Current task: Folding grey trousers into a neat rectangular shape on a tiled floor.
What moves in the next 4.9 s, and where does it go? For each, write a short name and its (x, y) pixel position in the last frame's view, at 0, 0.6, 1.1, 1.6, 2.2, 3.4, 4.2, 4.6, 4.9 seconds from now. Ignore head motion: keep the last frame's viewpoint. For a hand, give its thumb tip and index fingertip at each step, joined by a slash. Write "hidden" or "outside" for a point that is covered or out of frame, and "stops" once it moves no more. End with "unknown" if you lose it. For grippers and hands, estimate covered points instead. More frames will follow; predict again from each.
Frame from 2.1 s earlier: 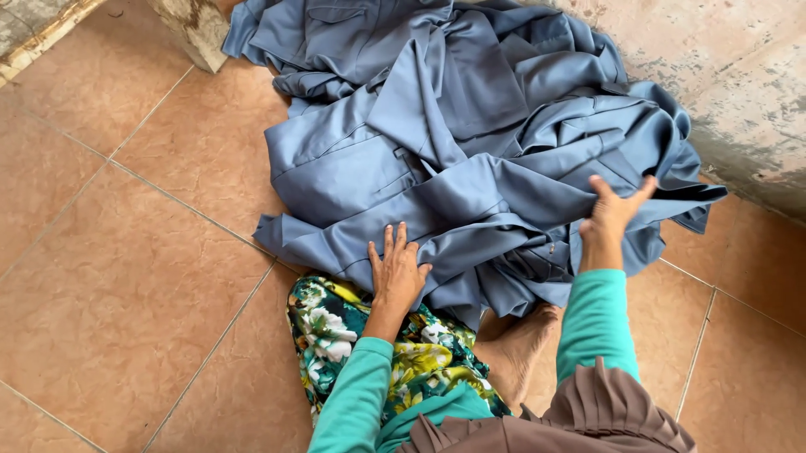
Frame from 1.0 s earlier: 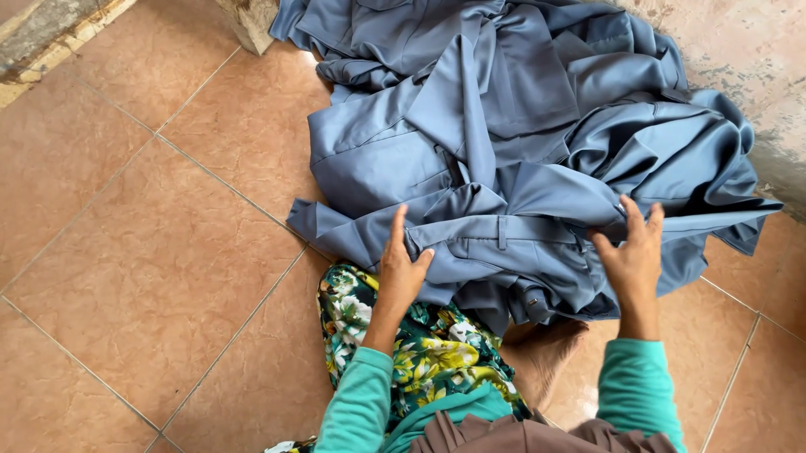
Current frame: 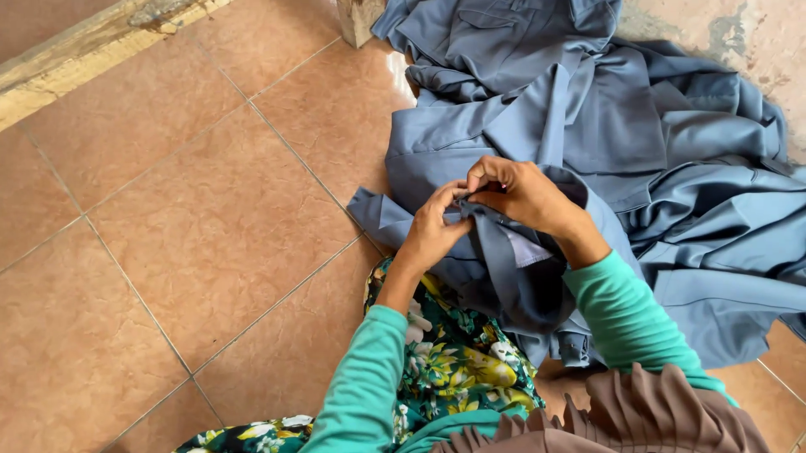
grey-blue trousers: (523, 264) (491, 202) (401, 170) (330, 190) (226, 290) (166, 336) (168, 341) (199, 342) (189, 352)
left hand: (474, 221)/(472, 186) (419, 127)/(402, 132) (251, 145)/(256, 159) (142, 236)/(157, 238) (100, 443)/(125, 452) (96, 425)/(122, 410) outside outside outside
right hand: (472, 196)/(473, 183) (517, 254)/(539, 228) (419, 133)/(425, 92) (359, 236)/(364, 233) (320, 247)/(346, 252) (196, 380)/(182, 386) (244, 328)/(235, 320) (363, 230)/(360, 221) (335, 271)/(307, 269)

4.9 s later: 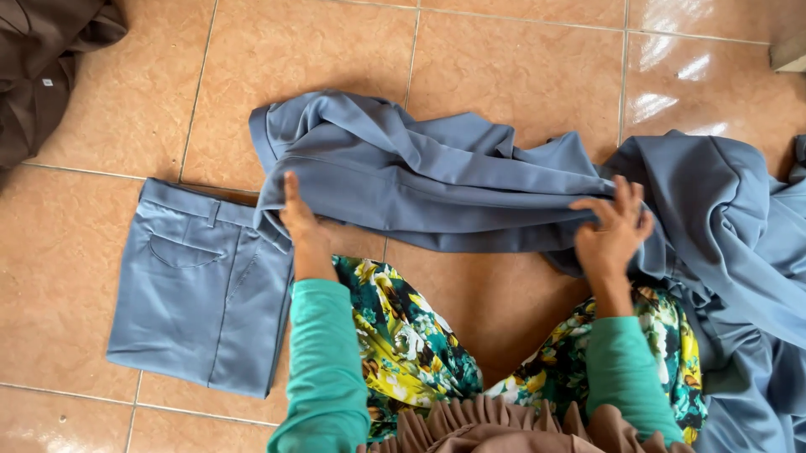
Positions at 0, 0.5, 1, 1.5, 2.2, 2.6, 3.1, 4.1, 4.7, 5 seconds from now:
grey-blue trousers: (435, 182) (435, 175) (431, 175) (386, 168) (384, 166) (375, 116) (375, 179) (379, 182) (379, 186) (385, 182)
left hand: (291, 171)/(293, 191) (341, 184)/(346, 187) (307, 165)/(291, 186) (272, 174)/(250, 202) (374, 164)/(388, 167) (275, 88)/(313, 81) (266, 189)/(278, 206) (427, 229)/(427, 224) (417, 249)/(418, 247) (426, 253)/(428, 237)
right hand: (590, 231)/(574, 208) (490, 211)/(479, 202) (446, 253)/(454, 212) (451, 223)/(448, 212) (480, 231)/(479, 212) (589, 150)/(581, 126) (509, 270)/(492, 243) (563, 192)/(574, 186) (564, 227)/(570, 222) (563, 221)/(593, 215)

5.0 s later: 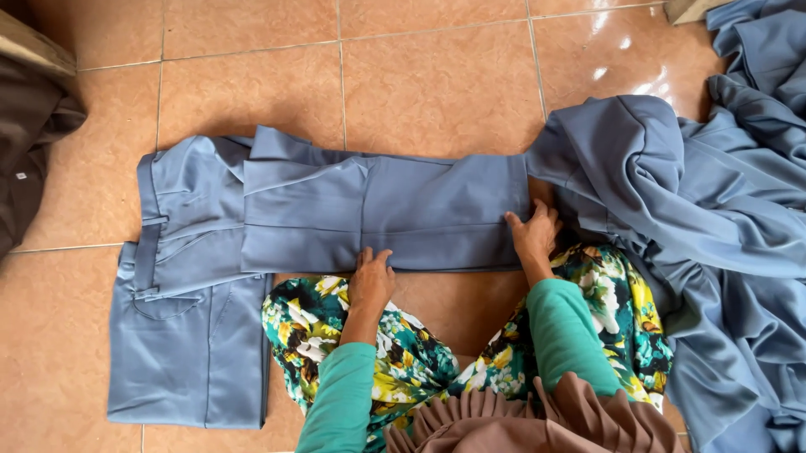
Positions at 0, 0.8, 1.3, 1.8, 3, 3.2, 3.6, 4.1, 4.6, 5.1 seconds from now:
grey-blue trousers: (338, 211) (358, 208) (360, 206) (374, 202) (369, 198) (338, 207) (336, 215) (331, 212) stops
left hand: (388, 269)/(389, 254) (392, 267)/(398, 246) (381, 200)/(379, 184) (396, 168)/(383, 143) (498, 239)/(495, 216) (468, 228)/(483, 229) (363, 213)/(353, 216) (344, 234)/(332, 221) (343, 231)/(327, 215) (409, 191)/(404, 170)
right hand: (508, 213)/(536, 202) (531, 207)/(545, 189) (531, 208)/(550, 176) (557, 198)/(569, 172) (518, 127)/(524, 87) (453, 157)/(462, 115) (374, 219)/(383, 187) (487, 219)/(502, 200) (492, 216)/(504, 192) (442, 180)/(451, 157)

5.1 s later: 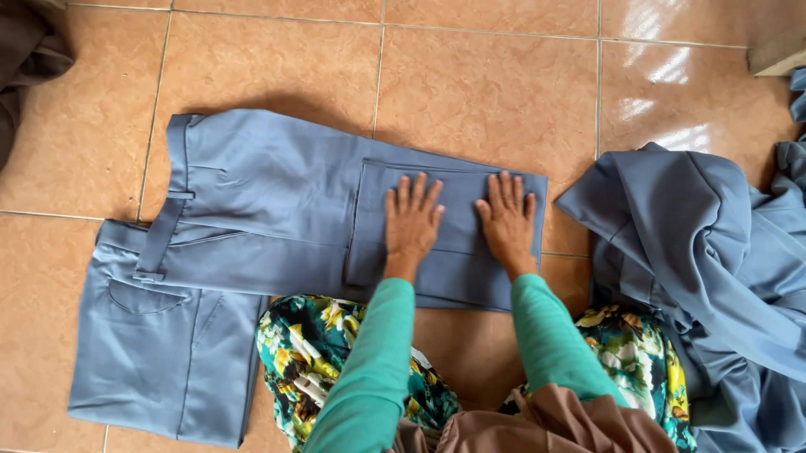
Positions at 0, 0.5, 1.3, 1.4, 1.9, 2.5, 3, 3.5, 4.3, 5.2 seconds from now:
grey-blue trousers: (353, 211) (354, 218) (483, 224) (519, 233) (476, 226) (465, 221) (465, 222) (423, 239) (447, 197) (447, 197)
left hand: (439, 208)/(436, 182) (394, 230)/(369, 204) (500, 268)/(488, 242) (539, 278)/(530, 250) (396, 215)/(409, 221) (377, 243)/(358, 225) (398, 259)/(368, 248) (370, 278)/(362, 260) (467, 273)/(473, 298) (349, 252)/(351, 246)
right hand: (478, 203)/(492, 178) (526, 225)/(555, 195) (661, 261)/(662, 225) (670, 264)/(676, 214) (442, 261)/(447, 220) (499, 269)/(508, 243) (487, 282)/(509, 237) (490, 312)/(474, 264) (508, 269)/(518, 251) (525, 286)/(531, 280)

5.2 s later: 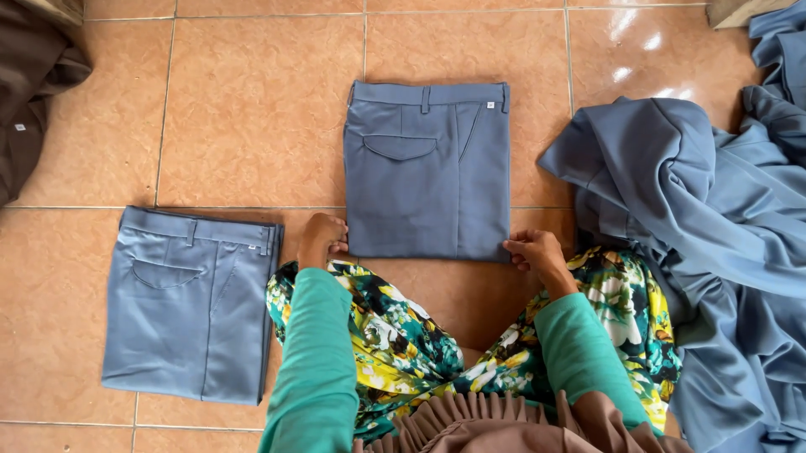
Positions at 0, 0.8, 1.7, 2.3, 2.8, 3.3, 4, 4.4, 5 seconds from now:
grey-blue trousers: (428, 171) (427, 173) (428, 171) (428, 158) (426, 161) (428, 159) (426, 171) (430, 189) (313, 196)
left hand: (342, 231)/(343, 227) (342, 241)/(340, 242) (359, 166)/(351, 172) (444, 166)/(434, 134) (426, 145)/(415, 120) (487, 235)/(476, 196) (468, 257)/(466, 267) (453, 255)/(436, 261) (256, 275)/(251, 257)
right hand: (506, 246)/(511, 242) (509, 259)/(515, 256) (499, 167)/(507, 172) (456, 152)/(470, 125) (450, 157)/(465, 131) (457, 154)/(469, 130) (487, 175)/(517, 150) (505, 178)/(518, 183) (393, 126)/(396, 116)

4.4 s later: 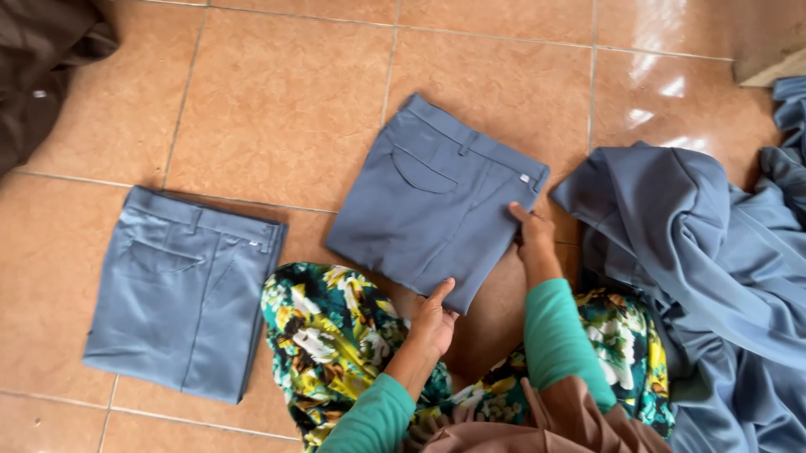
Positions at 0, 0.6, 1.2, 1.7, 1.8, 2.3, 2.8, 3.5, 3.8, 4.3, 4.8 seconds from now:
grey-blue trousers: (438, 204) (321, 199) (184, 307) (192, 314) (191, 316) (168, 314) (168, 314) (168, 314) (168, 314) (168, 314) hidden
crumpled grey-blue trousers: (686, 233) (686, 233) (686, 233) (686, 233) (686, 233) (686, 233) (686, 233) (686, 233) (686, 233) (694, 243) (667, 253)
left hand: (454, 274)/(436, 277) (255, 274)/(252, 255) (206, 406)/(198, 399) (233, 402)/(213, 406) (235, 401)/(216, 405) (187, 334)/(139, 337) (220, 266)/(187, 262) (374, 200)/(350, 181) (487, 203)/(470, 182) (603, 248)/(594, 218) (625, 266)/(664, 242)
right hand: (514, 201)/(526, 207) (411, 139)/(414, 130) (251, 256)/(264, 223) (251, 256)/(261, 223) (249, 258)/(254, 225) (227, 271)/(209, 242) (252, 256)/(241, 221) (401, 209)/(411, 173) (504, 225)/(526, 198) (641, 258)/(681, 221) (794, 306)/outside

